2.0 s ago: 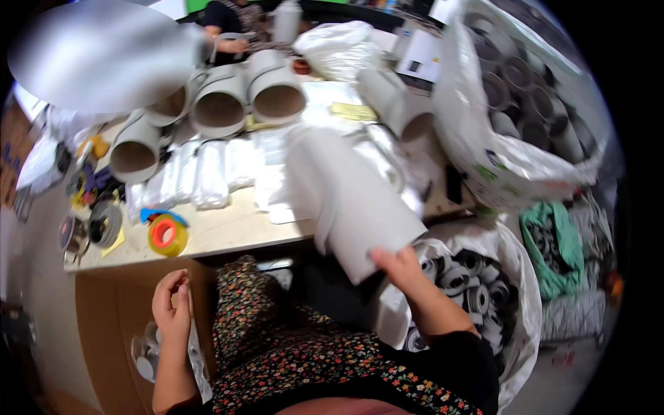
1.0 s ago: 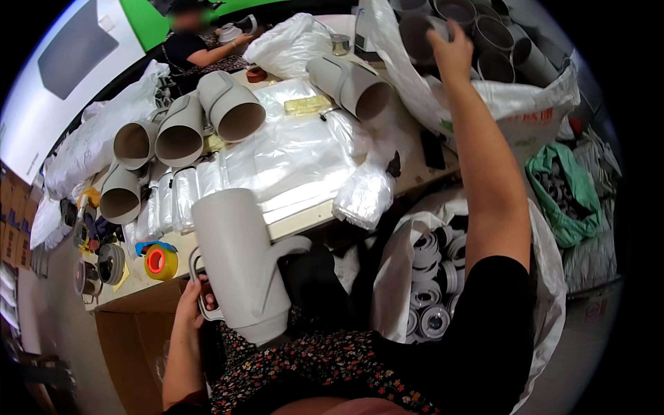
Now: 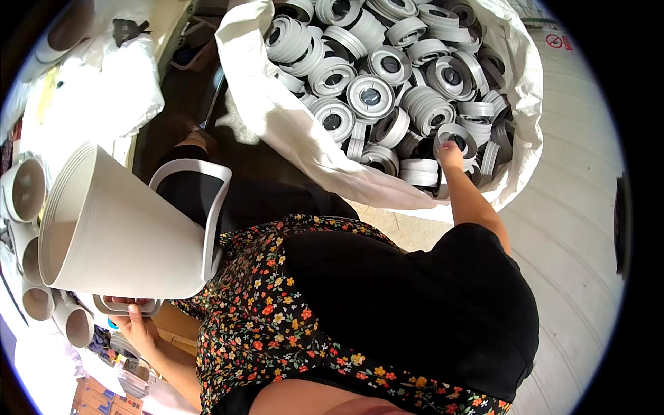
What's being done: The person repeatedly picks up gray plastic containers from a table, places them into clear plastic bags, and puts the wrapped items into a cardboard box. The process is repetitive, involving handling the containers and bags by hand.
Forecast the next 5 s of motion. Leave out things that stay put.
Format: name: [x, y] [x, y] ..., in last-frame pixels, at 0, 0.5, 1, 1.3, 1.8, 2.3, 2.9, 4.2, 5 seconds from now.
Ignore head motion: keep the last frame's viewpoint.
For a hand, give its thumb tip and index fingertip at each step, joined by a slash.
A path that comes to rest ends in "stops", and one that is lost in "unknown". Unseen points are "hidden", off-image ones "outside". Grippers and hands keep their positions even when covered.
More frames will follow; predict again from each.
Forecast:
gray plastic jug body: [130, 228] [141, 226] [164, 230] [153, 244] [148, 243] [123, 272] [124, 267] [152, 247] [161, 249]
gray threaded round base: [454, 143] [428, 155] [361, 46] [102, 179] [51, 215] [47, 239] [59, 236] [110, 176] [118, 171]
clear plastic bag: hidden hidden hidden hidden hidden hidden hidden [64, 180] [74, 237]
left hand: [129, 307]/[106, 294] [138, 296]/[117, 278] [174, 300]/[144, 279] [177, 297]/[148, 281] [151, 289]/[132, 270] [146, 285]/[130, 263] [156, 285]/[133, 269] [121, 269]/[126, 224] [107, 252]/[102, 236]
right hand: [436, 145]/[437, 142] [418, 171]/[419, 162] [375, 68]/[387, 68] [162, 194]/[174, 170] [61, 239]/[42, 179] [78, 245]/[32, 222] [86, 244]/[48, 220] [40, 160]/[37, 164] [87, 211]/[99, 207]

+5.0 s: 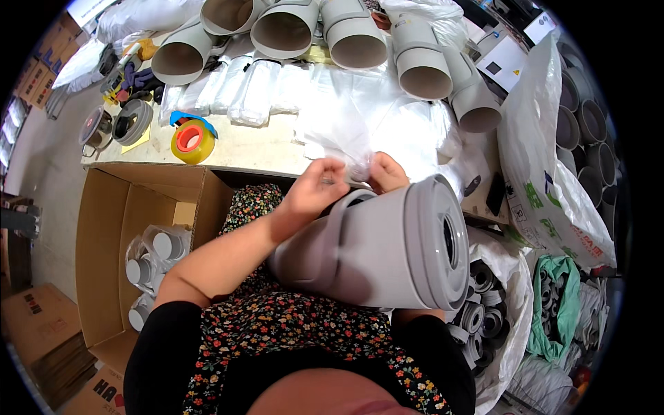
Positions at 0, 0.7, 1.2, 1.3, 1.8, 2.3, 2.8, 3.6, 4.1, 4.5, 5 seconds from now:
gray plastic jug body: [353, 251] [367, 229] [313, 182] [299, 171] [143, 248] [188, 271] hidden hidden hidden hidden hidden
gray plastic jug body: [354, 33] [354, 33] [354, 33] [354, 33] [354, 33] [354, 33] [354, 33] [354, 33] [359, 29] [361, 47] [283, 208]
gray threaded round base: [438, 243] [422, 209] [349, 98] [326, 89] [143, 176] hidden hidden hidden hidden hidden hidden
clear plastic bag: [348, 135] [400, 213] [313, 177] [298, 168] [143, 248] [187, 267] hidden hidden hidden hidden hidden
bundle of clear plastic bags: [429, 192] [429, 192] [429, 192] [429, 192] [429, 192] [429, 192] [439, 195] [454, 135] [418, 141] stops
left hand: [346, 188]/[347, 174] [341, 174]/[343, 171] [306, 234]/[307, 203] [317, 226]/[321, 193] [102, 252]/[95, 245] [173, 251]/[172, 250] [167, 187]/[168, 174] [397, 212]/[413, 199] [362, 40]/[359, 46] [282, 56]/[298, 53] [261, 131]/[256, 128]
right hand: [371, 162]/[367, 173] [400, 289]/[397, 280] [306, 294]/[305, 297] [291, 293]/[291, 293] [315, 252]/[315, 251] [353, 272]/[354, 268] [429, 232]/[432, 201] [467, 155]/[472, 140] [402, 188]/[405, 175] [495, 211]/[503, 196] [557, 131]/[563, 132]

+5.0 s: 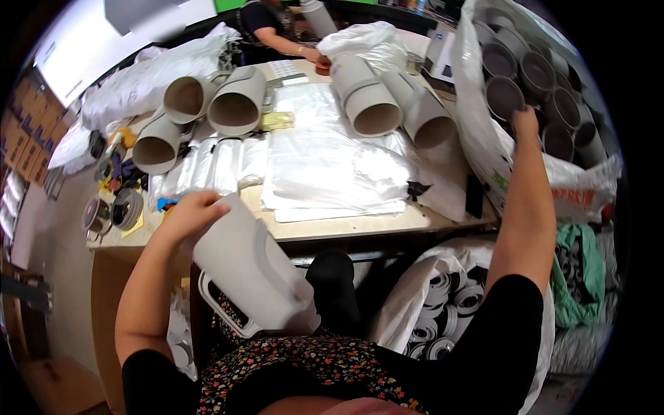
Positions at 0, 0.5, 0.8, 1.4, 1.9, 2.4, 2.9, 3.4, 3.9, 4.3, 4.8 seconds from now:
gray plastic jug body: [254, 270] [258, 250] [258, 251] [228, 213] [310, 246] [331, 246] [370, 303] [332, 299] [326, 296] [321, 291] [320, 285]
gray threaded round base: hidden hidden hidden hidden [434, 292] [436, 292] [469, 285] [403, 275] [407, 270] [403, 264] [377, 235]
gray cup-shaped cap: [504, 98] [522, 101] [511, 125] [304, 314] hidden hidden hidden [260, 323] [255, 321] [255, 314] hidden
left hand: [224, 210]/[222, 207] [218, 229]/[201, 209] [230, 257]/[223, 245] [174, 238]/[189, 223] [265, 269]/[259, 242] [270, 277]/[265, 250] [304, 326]/[322, 298] [300, 307]/[304, 276] [297, 301]/[303, 268] [294, 287]/[298, 260] [292, 324]/[301, 309]
right hand: [508, 103]/[515, 101] [533, 121]/[534, 100] [534, 140]/[528, 120] [319, 318]/[311, 303] [427, 304]/[429, 299] [428, 304]/[432, 301] [475, 301]/[473, 306] [427, 308]/[430, 313] [413, 305]/[424, 268] [405, 305]/[417, 265] [401, 261]/[395, 236]

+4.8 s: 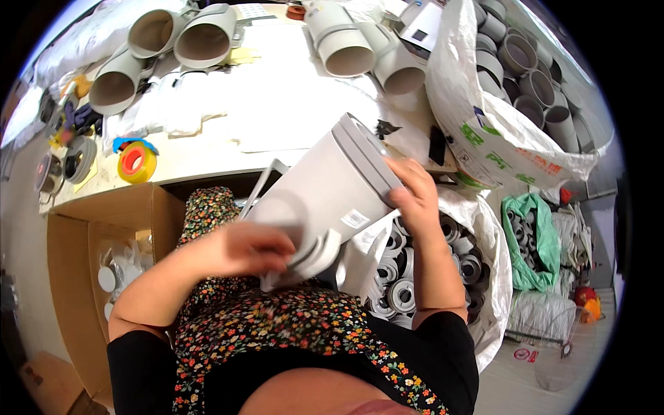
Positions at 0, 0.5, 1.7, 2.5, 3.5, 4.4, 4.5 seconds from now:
gray plastic jug body: [316, 202] [297, 208] [306, 205] [309, 196] [232, 168] [155, 278] [148, 269]
gray threaded round base: [368, 158] [381, 190] [368, 191] [367, 190] [241, 89] hidden hidden
clear plastic bag: hidden hidden [304, 112] [331, 105] [232, 162] [153, 276] [148, 269]
left hand: [277, 254]/[283, 239] [256, 173]/[264, 156] [300, 131]/[296, 124] [312, 109]/[300, 111] [275, 216]/[272, 185] [174, 230]/[173, 222] [167, 225]/[166, 218]
right hand: [394, 184]/[386, 161] [428, 173]/[407, 192] [316, 122]/[312, 129] [349, 145]/[334, 149] [269, 268]/[263, 263] [273, 220]/[270, 215] [272, 219]/[269, 216]

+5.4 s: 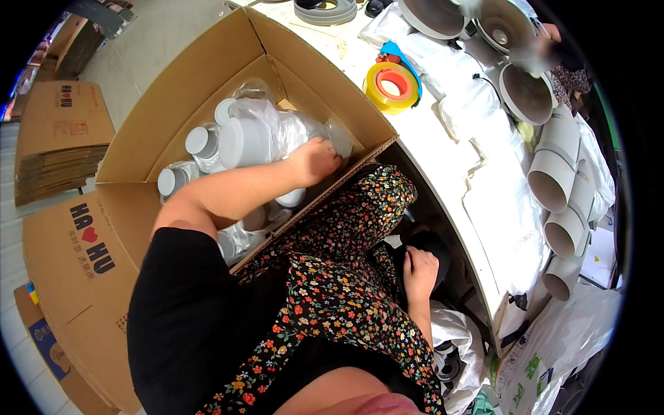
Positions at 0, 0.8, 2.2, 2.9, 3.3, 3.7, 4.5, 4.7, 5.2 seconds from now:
gray plastic jug body: [275, 140] [304, 138] [290, 169] [296, 163] [318, 156] [316, 156] [306, 162] [307, 170] [307, 153]
gray cup-shaped cap: [239, 142] [292, 118] [298, 176] [291, 164] [323, 155] [319, 159] [296, 160] [300, 174] [311, 153]
clear plastic bag: [278, 138] [304, 141] [288, 168] [295, 163] [315, 154] [312, 153] [306, 164] [305, 171] [305, 154]
left hand: [327, 167]/[329, 162] [354, 124]/[353, 111] [273, 129]/[274, 130] [267, 117]/[275, 121] [323, 148]/[317, 137] [284, 124]/[279, 113] [297, 140]/[298, 144] [306, 157]/[304, 159] [312, 148]/[309, 135]
right hand: [409, 254]/[410, 249] [411, 256]/[411, 252] [424, 283]/[426, 274] [422, 278]/[423, 269] [421, 272]/[422, 262] [420, 280]/[420, 272] [419, 271]/[421, 262] [421, 275]/[423, 266] [417, 270]/[418, 261]

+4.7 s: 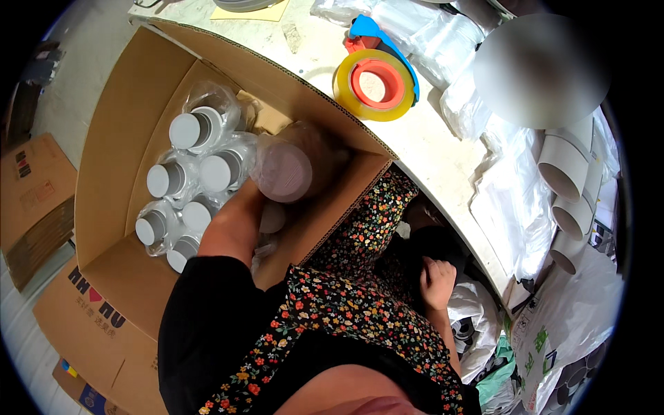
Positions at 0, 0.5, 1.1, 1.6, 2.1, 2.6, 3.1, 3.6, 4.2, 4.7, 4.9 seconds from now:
gray plastic jug body: [290, 164] [285, 159] [356, 171] hidden hidden hidden hidden hidden hidden hidden hidden
gray plastic jug body: [545, 72] [545, 72] [545, 72] [558, 80] [443, 262] [441, 219] [436, 197] [455, 237] [458, 345] stops
gray threaded round base: hidden hidden hidden hidden hidden hidden hidden hidden [466, 351] [488, 358] [492, 355]
gray cup-shaped cap: hidden hidden hidden hidden [572, 344] [584, 333] [543, 387] [366, 280] [380, 299] [397, 320] hidden
clear plastic bag: [288, 164] [283, 159] [356, 171] hidden hidden hidden hidden hidden hidden hidden hidden
left hand: [287, 148]/[285, 149] [289, 149]/[282, 133] [458, 51]/[454, 58] [552, 50]/[550, 48] [489, 188]/[465, 171] [438, 163]/[436, 115] [385, 139]/[391, 156] [460, 207]/[459, 176] [421, 344]/[437, 334] [440, 317]/[467, 306] [417, 330]/[437, 317]
right hand: [426, 267]/[427, 258] [422, 262]/[422, 254] [413, 257]/[414, 253] [417, 267]/[420, 262] [447, 285]/[451, 281] [573, 334]/[584, 331] [525, 395]/[545, 403] [402, 324]/[412, 322] [451, 360]/[464, 357] [460, 372]/[487, 368] [463, 376]/[489, 363]

